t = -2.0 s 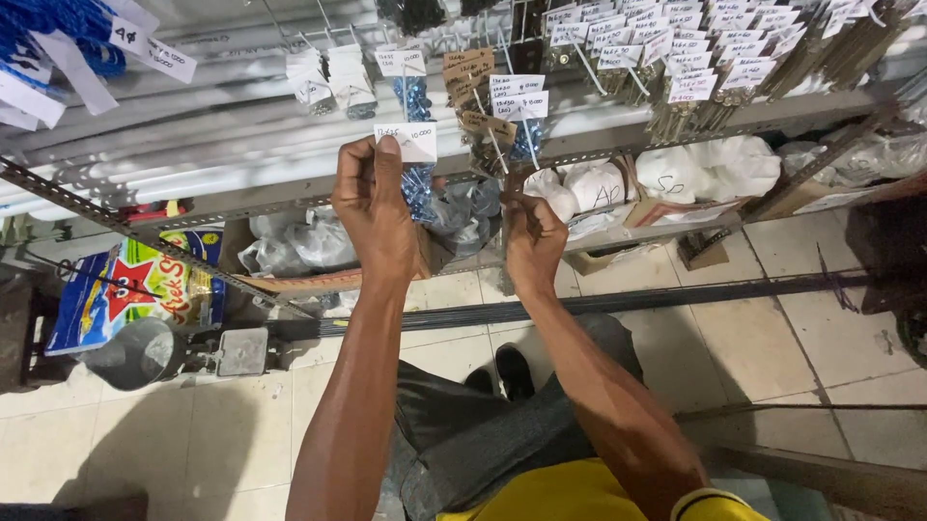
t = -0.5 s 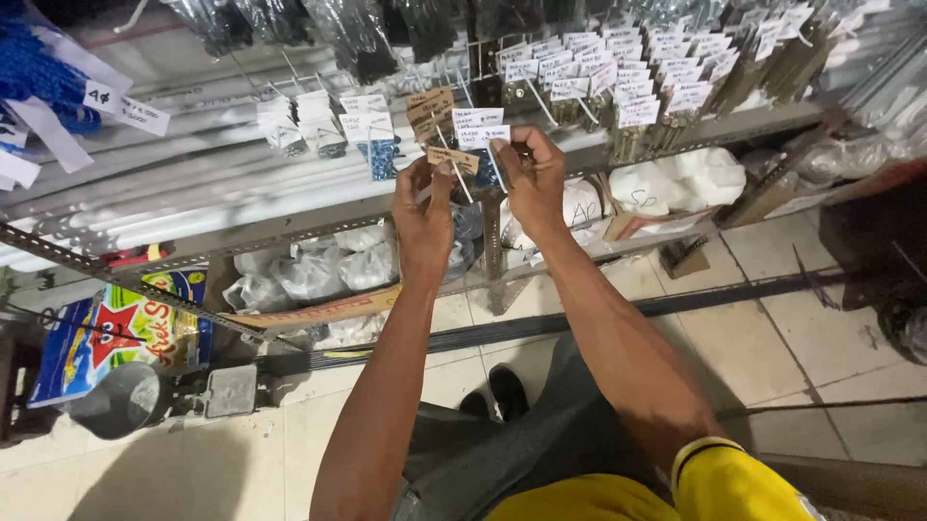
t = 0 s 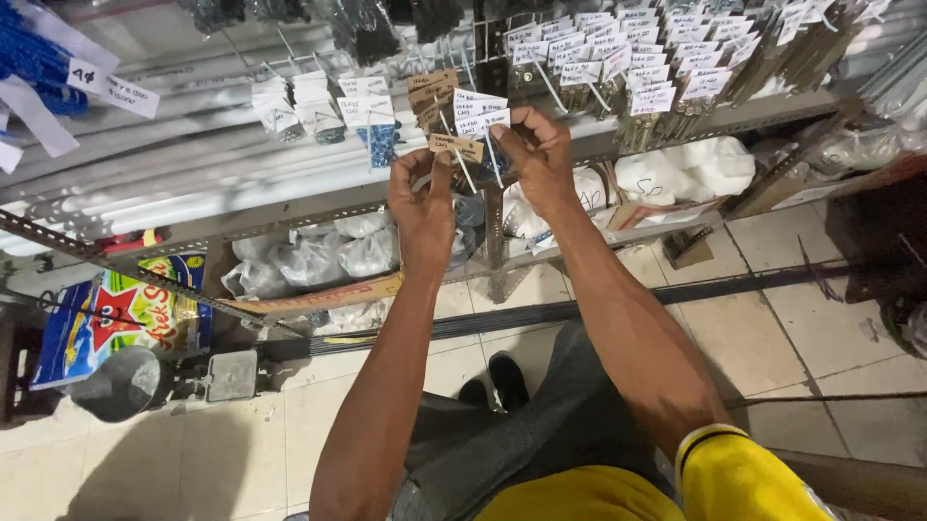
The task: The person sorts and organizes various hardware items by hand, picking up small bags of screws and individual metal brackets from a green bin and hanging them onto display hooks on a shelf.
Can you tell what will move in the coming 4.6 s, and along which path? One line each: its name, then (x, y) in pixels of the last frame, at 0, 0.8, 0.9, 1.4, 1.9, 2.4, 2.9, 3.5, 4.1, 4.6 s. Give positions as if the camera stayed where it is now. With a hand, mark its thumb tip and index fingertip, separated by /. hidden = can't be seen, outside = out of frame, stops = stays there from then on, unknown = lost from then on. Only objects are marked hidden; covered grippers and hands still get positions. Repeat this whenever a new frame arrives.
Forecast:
bag of blue screws with white label: (487, 143) (500, 201) (506, 210) (461, 280) (411, 265) (435, 263) (601, 322) outside hidden hidden
bag of brass screws with brown label: (453, 161) (453, 161) (453, 161) (453, 161) (461, 180) (482, 233) (677, 340) outside hidden hidden
left hand: (445, 152)/(434, 153) (474, 208)/(493, 207) (468, 212)/(488, 217) (451, 275)/(464, 270) (393, 267)/(410, 245) (424, 264)/(436, 248) (599, 315)/(612, 320) outside outside (871, 431)/(896, 421)
right hand: (490, 129)/(494, 124) (508, 181)/(518, 193) (519, 193)/(529, 206) (511, 196)/(507, 181) (471, 183)/(471, 180) (496, 221)/(488, 221) (689, 331)/(683, 335) outside unknown

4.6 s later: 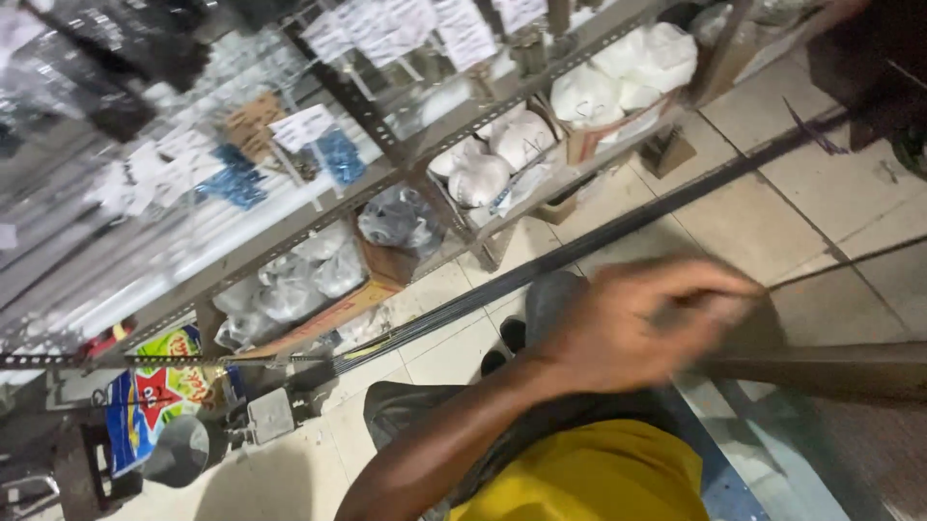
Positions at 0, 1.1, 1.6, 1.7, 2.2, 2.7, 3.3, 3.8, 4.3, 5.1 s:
bag of blue screws with white label: (322, 145) (322, 145) (331, 176) (328, 178) (342, 209) (343, 211) (342, 221) (329, 249) (335, 236) (374, 277)
bag of blue screws with white label: hidden hidden (307, 132) (312, 131) (320, 157) (331, 183) (342, 197) (347, 214) (351, 215) (460, 271)
left hand: (725, 310)/(753, 291) (344, 189)/(337, 199) (349, 199)/(337, 201) (345, 203)/(334, 210) (357, 232)/(350, 214) (356, 241)/(351, 225) (346, 254)/(342, 234) (340, 274)/(334, 258) (350, 262)/(342, 231) (394, 314)/(381, 296)
right hand: (836, 243)/(813, 226) (335, 154)/(327, 134) (357, 142)/(324, 109) (358, 148)/(330, 110) (338, 150)/(327, 143) (336, 182)/(333, 182) (346, 195)/(347, 200) (351, 198)/(361, 203) (348, 206)/(344, 212) (474, 251)/(479, 253)

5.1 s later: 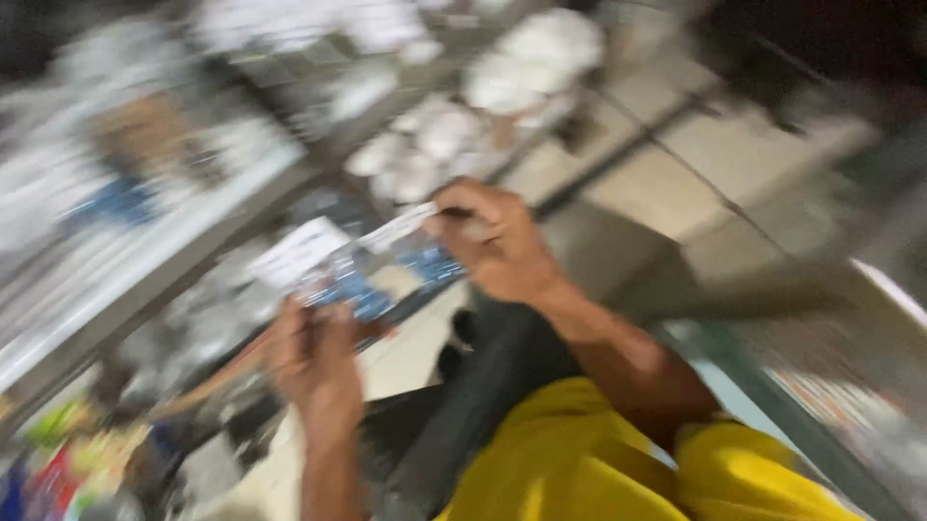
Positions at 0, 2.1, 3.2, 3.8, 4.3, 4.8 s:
bag of brass screws with brown label: (179, 152) (179, 152) (179, 170) (189, 191) (239, 238) (264, 243)
bag of brass screws with brown label: hidden hidden (129, 144) (129, 144) (159, 155) (183, 202)
left hand: (349, 307)/(332, 290) (550, 260)/(561, 244) (205, 207)/(206, 201) (221, 215)/(188, 196) (261, 258)/(233, 244) (279, 262)/(260, 245)
right hand: (428, 223)/(432, 225) (676, 300)/(633, 302) (218, 186)/(185, 165) (226, 165)/(200, 130) (215, 157)/(207, 135) (223, 177)/(223, 174)

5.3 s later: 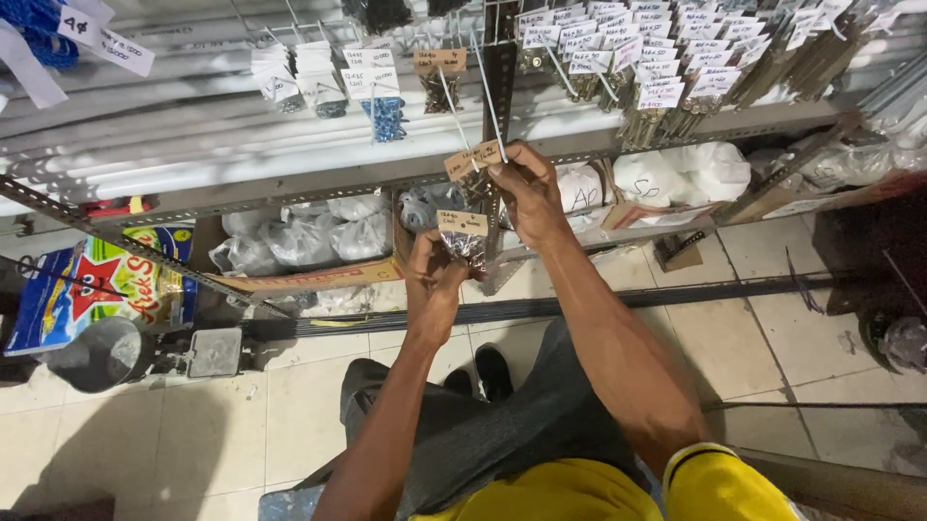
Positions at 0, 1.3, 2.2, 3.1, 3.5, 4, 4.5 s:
bag of brass screws with brown label: (462, 239) (471, 259) hidden hidden hidden hidden hidden
bag of brass screws with brown label: (477, 175) (519, 241) outside hidden hidden hidden hidden
bag of brass screws with brown label: (440, 77) (440, 77) (440, 77) (440, 77) (440, 77) (422, 91) (421, 151)
left hand: (464, 260)/(458, 239) (474, 283)/(460, 270) outside outside (478, 311)/(487, 298) (452, 284)/(465, 283) (464, 248)/(459, 228)
right hand: (484, 165)/(486, 159) (532, 221)/(524, 219) outside outside/(793, 512) (536, 220)/(534, 200) (422, 122)/(440, 90) (435, 183)/(439, 150)

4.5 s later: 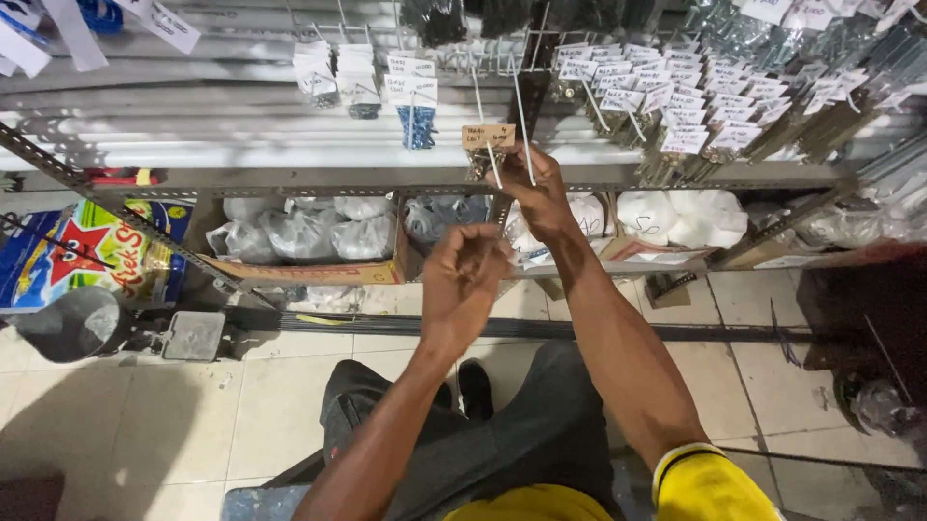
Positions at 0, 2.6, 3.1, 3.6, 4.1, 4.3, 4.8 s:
white metal display hook: (521, 120) (521, 120) (516, 125) (519, 129) (472, 241) (452, 254) (438, 258)
left hand: (507, 249)/(503, 230) (541, 290)/(544, 295) (460, 134)/(467, 146) (468, 141)/(479, 135) (467, 288)/(480, 280) (459, 313)/(470, 301) (448, 319)/(460, 307)

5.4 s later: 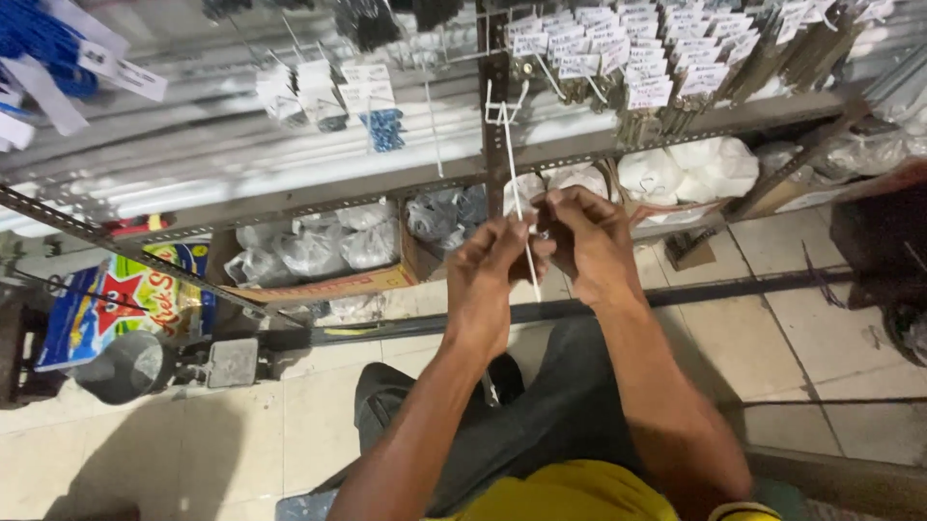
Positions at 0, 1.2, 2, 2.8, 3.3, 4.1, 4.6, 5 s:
white metal display hook: (517, 200) (488, 107) (494, 111) hidden hidden hidden hidden hidden
left hand: (522, 224)/(534, 227) (502, 351)/(510, 353) (503, 375)/(511, 380) (571, 386)/(579, 386) outside outside unknown
right hand: (545, 188)/(535, 203) (480, 88)/(479, 97) (487, 95)/(486, 113) (605, 327)/(608, 336) outside outside outside outside

